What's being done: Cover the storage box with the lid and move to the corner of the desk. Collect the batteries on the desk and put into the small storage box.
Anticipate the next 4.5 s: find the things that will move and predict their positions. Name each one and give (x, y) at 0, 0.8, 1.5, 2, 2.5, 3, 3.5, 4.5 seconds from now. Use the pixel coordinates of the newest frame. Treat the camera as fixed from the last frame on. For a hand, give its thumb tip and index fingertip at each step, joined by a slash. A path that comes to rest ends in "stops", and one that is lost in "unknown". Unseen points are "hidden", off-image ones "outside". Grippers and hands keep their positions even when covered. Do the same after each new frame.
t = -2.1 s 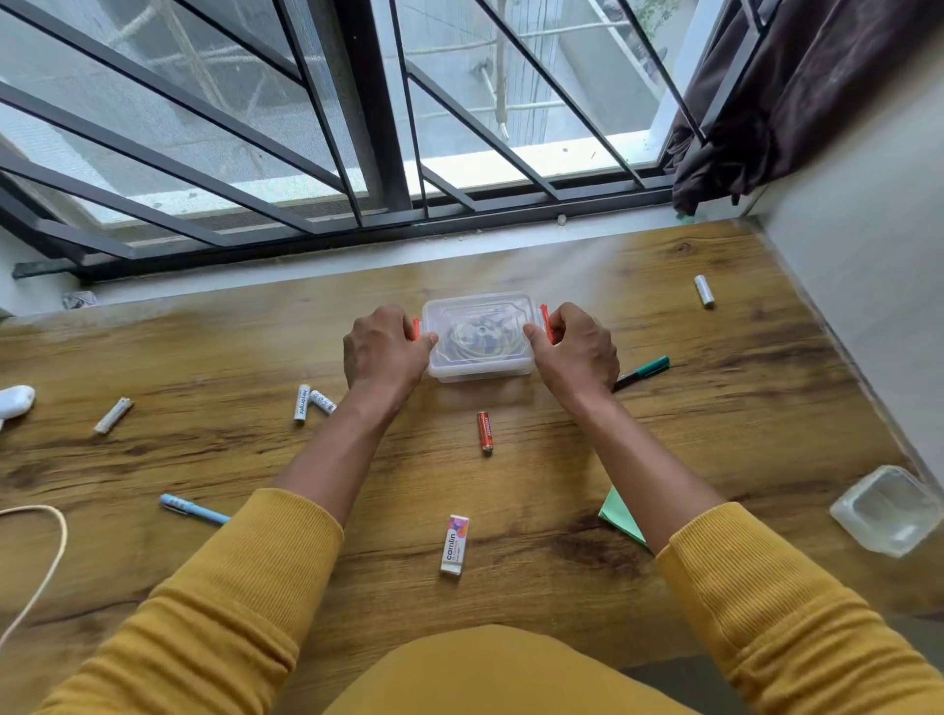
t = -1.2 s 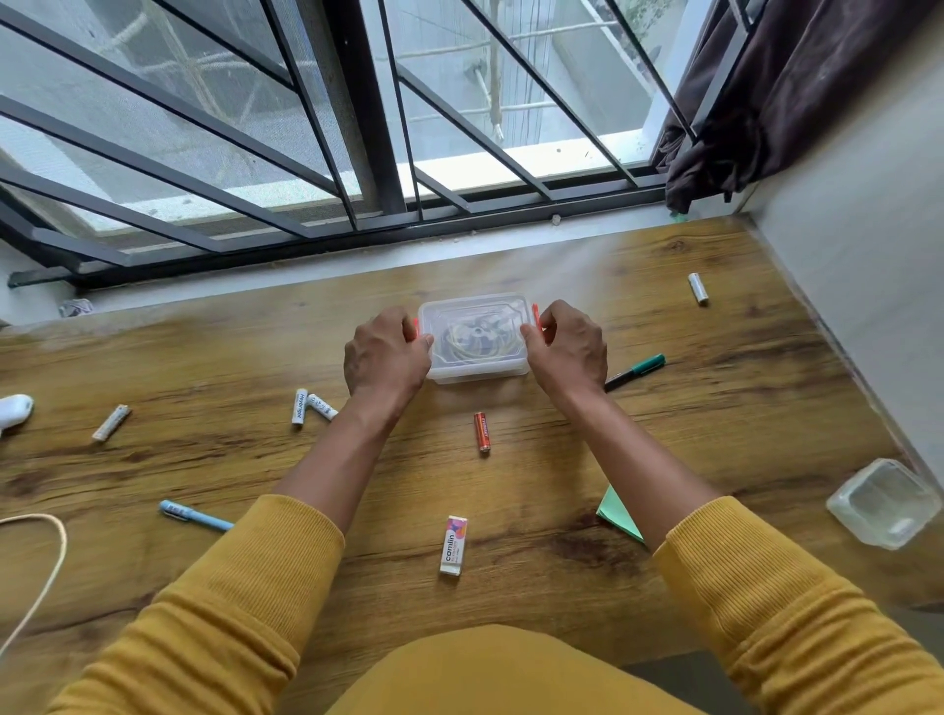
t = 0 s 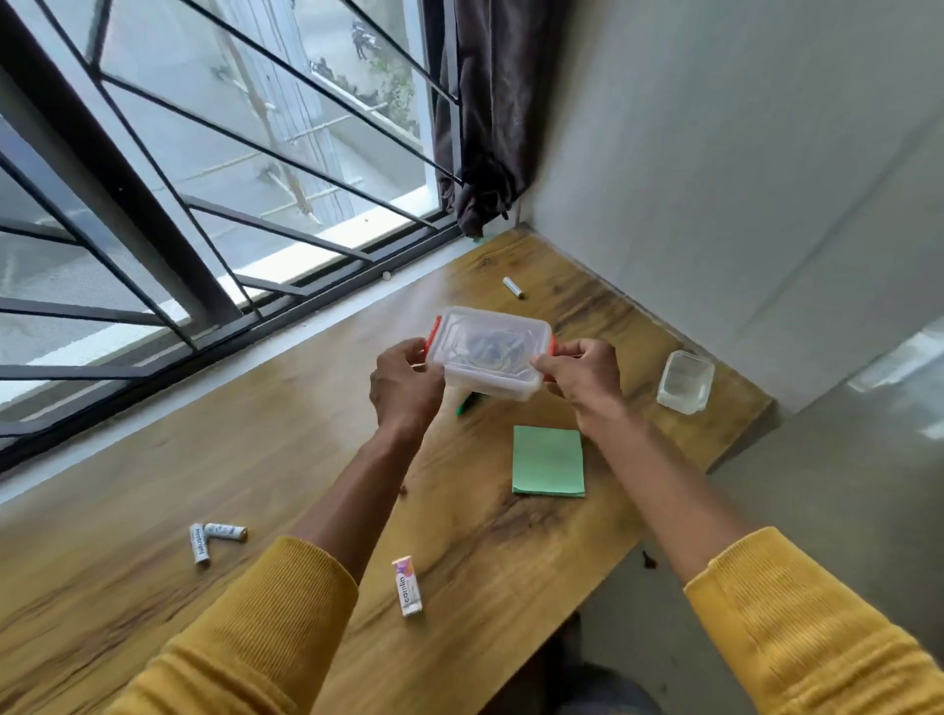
clear lidded storage box with red latches: (490, 351) (589, 295) stops
small clear plastic container: (686, 382) (686, 382) (687, 380) (658, 375) (460, 377) (351, 435) stops
left hand: (443, 361)/(426, 339) (581, 295)/(553, 262) (668, 373)/(659, 379) (637, 377)/(626, 376) (442, 392)/(422, 373) (328, 466)/(328, 439) (331, 430)/(327, 401) (449, 335)/(447, 314)
right hand: (532, 359)/(550, 358) (623, 303)/(643, 312) (694, 343)/(678, 336) (688, 354)/(674, 346) (495, 362)/(484, 353) (385, 419)/(374, 412) (438, 363)/(432, 354) (507, 282)/(503, 280)

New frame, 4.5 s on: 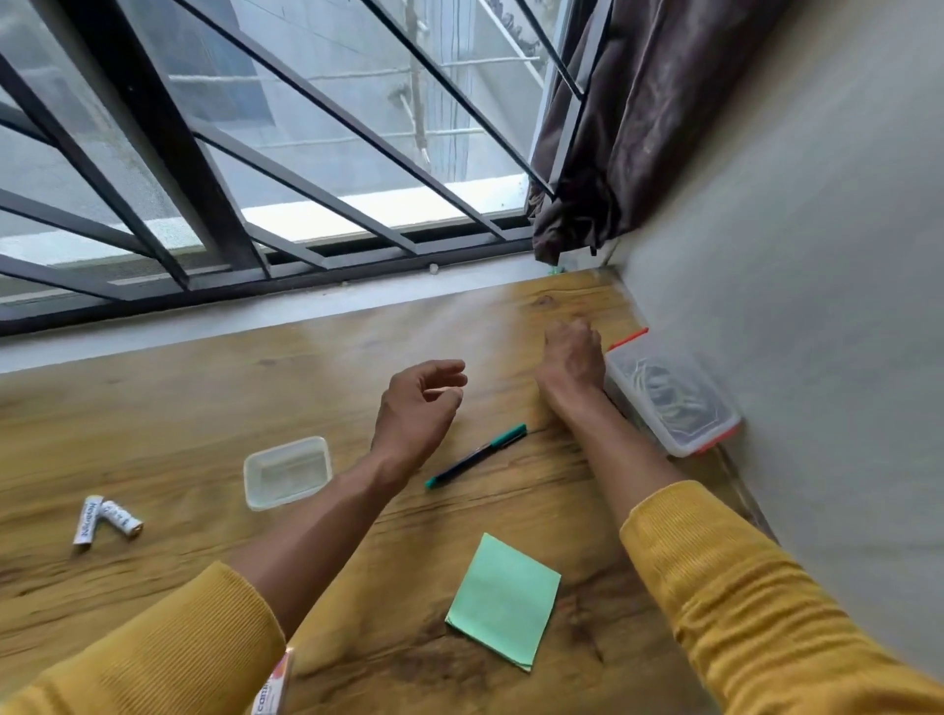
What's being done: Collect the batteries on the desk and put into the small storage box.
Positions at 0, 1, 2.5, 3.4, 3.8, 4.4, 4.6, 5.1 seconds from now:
red battery: hidden (321, 530) (53, 650) (2, 641) outside outside outside outside
white battery: hidden (243, 574) (105, 611) (54, 603) (40, 616) (14, 617) outside outside
white battery: (120, 517) (120, 517) (120, 517) (21, 542) outside outside outside outside
white battery: (87, 520) (87, 520) (87, 520) (87, 520) (87, 520) (80, 510) (5, 522) outside
left hand: (451, 391)/(461, 363) (214, 563)/(241, 564) outside/(33, 622) outside outside outside outside outside
right hand: (556, 340)/(555, 334) (307, 547)/(312, 535) (8, 645)/(43, 640) (23, 561)/(36, 557) outside (65, 535)/(87, 522) outside/(5, 538) outside

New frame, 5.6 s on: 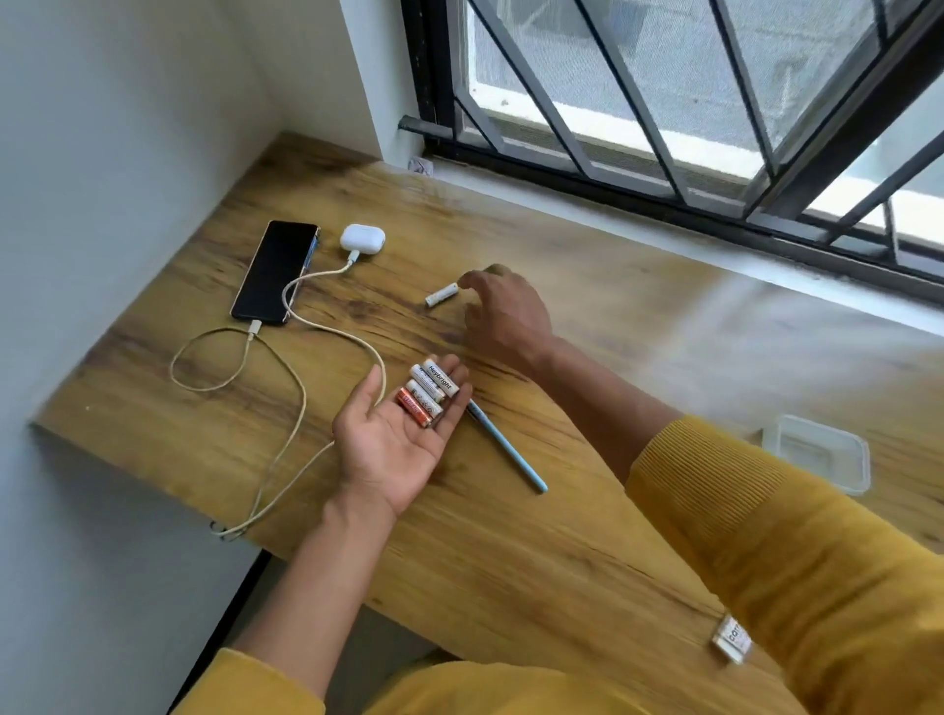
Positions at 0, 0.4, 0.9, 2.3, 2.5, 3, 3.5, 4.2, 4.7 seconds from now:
red battery: (413, 407) (396, 421) (417, 423) (655, 527) (711, 551) (766, 560) (836, 523) (836, 436) (844, 457)
white battery: (423, 398) (406, 410) (428, 413) (668, 521) (724, 547) hidden hidden hidden hidden
white battery: (428, 383) (409, 395) (432, 397) (684, 515) (742, 555) hidden hidden hidden hidden
white battery: (440, 377) (421, 389) (444, 391) (705, 524) hidden hidden hidden hidden hidden
white battery: (441, 295) (452, 309) (463, 344) (637, 528) (690, 554) (727, 562) (796, 519) (808, 427) (818, 446)
left hand: (388, 366)/(441, 367) (368, 381)/(420, 380) (389, 386)/(439, 382) (635, 446)/(710, 510) (680, 465)/(772, 549) (774, 501)/(818, 545) (866, 481)/(880, 521) (857, 425)/(848, 438) (830, 435)/(827, 436)
right hand: (472, 305)/(460, 278) (458, 311)/(455, 296) (467, 350)/(473, 350) (675, 549)/(662, 480) (708, 583)/(690, 507) (803, 578)/(806, 496) (861, 567)/(875, 472) (840, 465)/(841, 410) (838, 471)/(838, 419)

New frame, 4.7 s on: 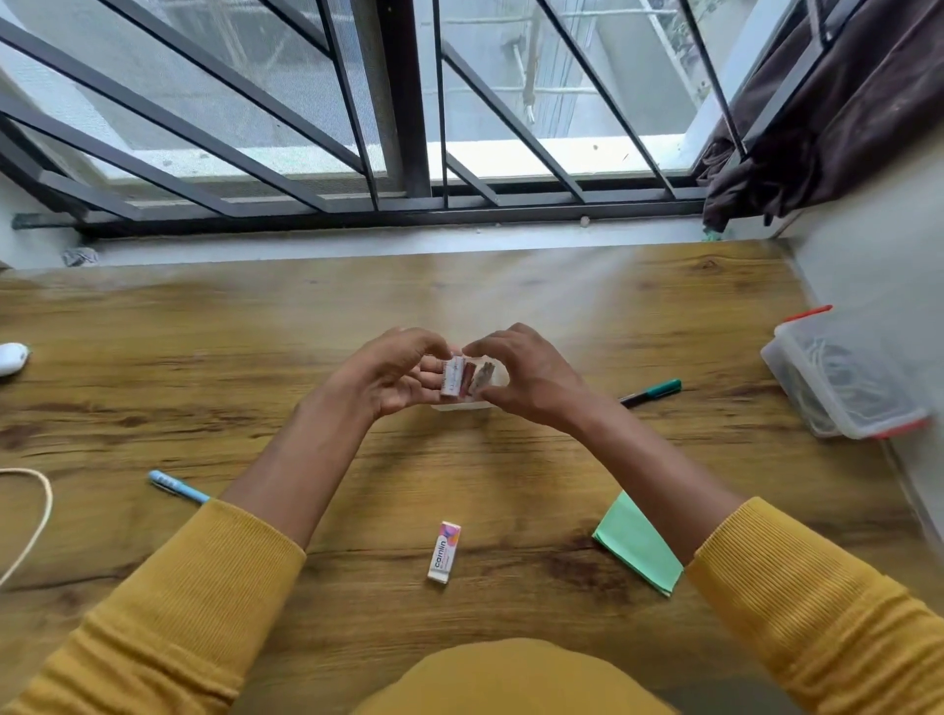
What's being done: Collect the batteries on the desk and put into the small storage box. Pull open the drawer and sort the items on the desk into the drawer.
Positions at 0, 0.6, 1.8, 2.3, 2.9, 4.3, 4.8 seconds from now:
small clear plastic container: (462, 392) (469, 386) (467, 384) (460, 384) (462, 386) (575, 584) (600, 614)
red battery: (468, 377) hidden hidden (452, 389) (452, 389) (562, 592) (587, 624)
left hand: (447, 366)/(460, 364) (448, 372)/(455, 353) (451, 383)/(461, 381) (441, 388)/(441, 367) (448, 406)/(438, 373) (550, 626)/(534, 547) (584, 659)/(550, 581)
right hand: (476, 388)/(468, 347) (483, 380)/(498, 374) (483, 375)/(468, 377) (484, 382)/(460, 376) (517, 386)/(496, 359) (615, 615)/(611, 543) (637, 644)/(632, 571)

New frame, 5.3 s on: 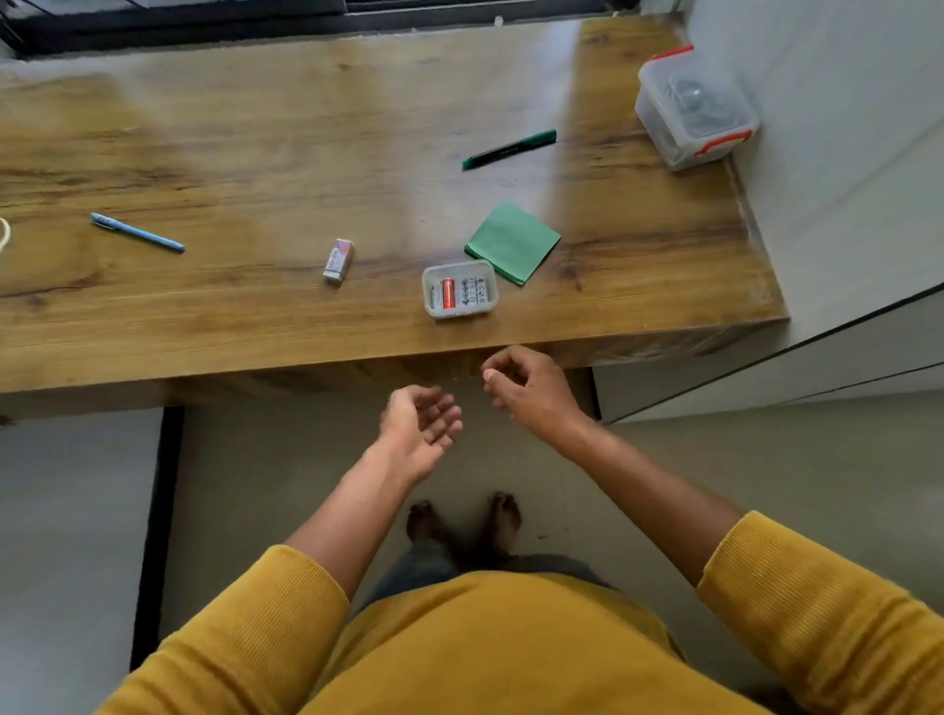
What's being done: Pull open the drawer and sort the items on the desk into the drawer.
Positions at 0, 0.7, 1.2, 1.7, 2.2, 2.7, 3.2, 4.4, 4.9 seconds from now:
wooden desk drawer: (472, 366) (472, 366) (472, 366) (472, 366) (490, 393) (492, 428) (486, 404) (493, 468) (497, 507)
left hand: (432, 396)/(446, 393) (403, 393)/(450, 372) (388, 387)/(440, 354) (384, 389)/(443, 364) (390, 417)/(440, 404) (457, 448)/(457, 447) (465, 407)/(456, 389) (482, 541)/(474, 528) (496, 632)/(478, 609)
right hand: (488, 368)/(487, 372) (579, 375)/(538, 370) (569, 366)/(528, 360) (569, 359)/(528, 362) (577, 405)/(534, 402) (543, 423)/(538, 434) (504, 404)/(513, 400) (512, 533)/(520, 521) (518, 617)/(526, 610)

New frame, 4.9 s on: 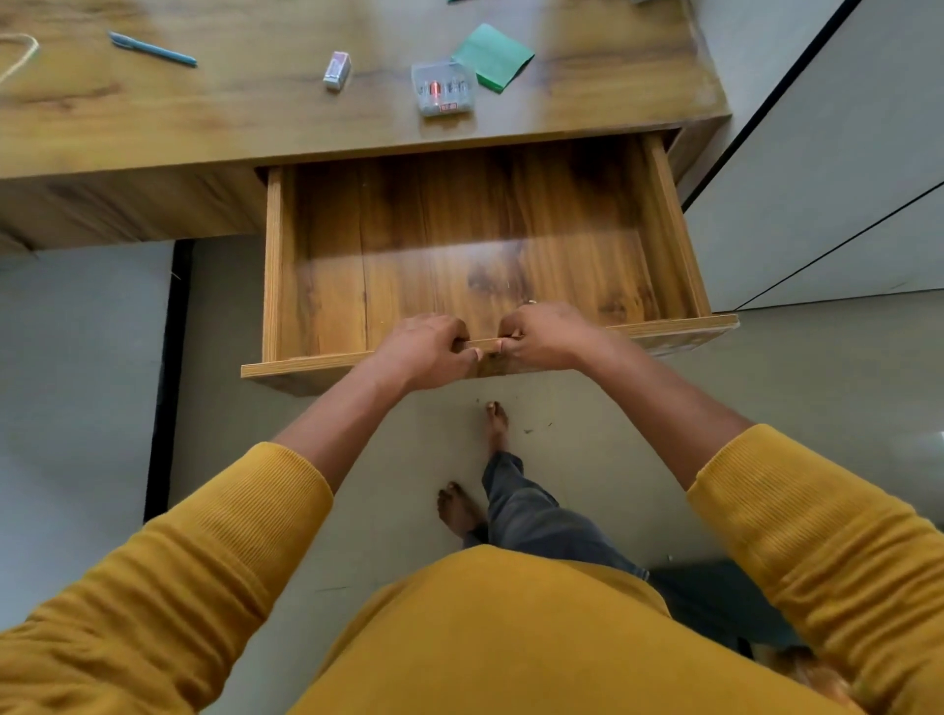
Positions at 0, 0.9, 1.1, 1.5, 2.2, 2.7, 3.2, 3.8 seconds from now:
small clear plastic container: (443, 88) (443, 88) (443, 88) (443, 88) (443, 88) (446, 89) (459, 137) (466, 206)
red battery: (435, 91) (435, 91) (435, 91) (435, 91) (435, 91) (435, 92) (445, 141) (457, 210)
wooden desk drawer: (479, 265) (481, 297) (481, 296) (484, 306) stops
left hand: (479, 350)/(464, 345) (476, 433)/(479, 426) (477, 432)/(480, 425) (477, 342)/(476, 352) (411, 86)/(404, 82) (413, 81)/(408, 78) (424, 129)/(417, 126) (443, 206)/(436, 193)
right hand: (497, 340)/(505, 345) (508, 428)/(509, 419) (510, 429)/(510, 420) (488, 365)/(487, 365) (486, 83)/(485, 86) (476, 77)/(474, 72) (489, 115)/(491, 117) (495, 200)/(492, 192)

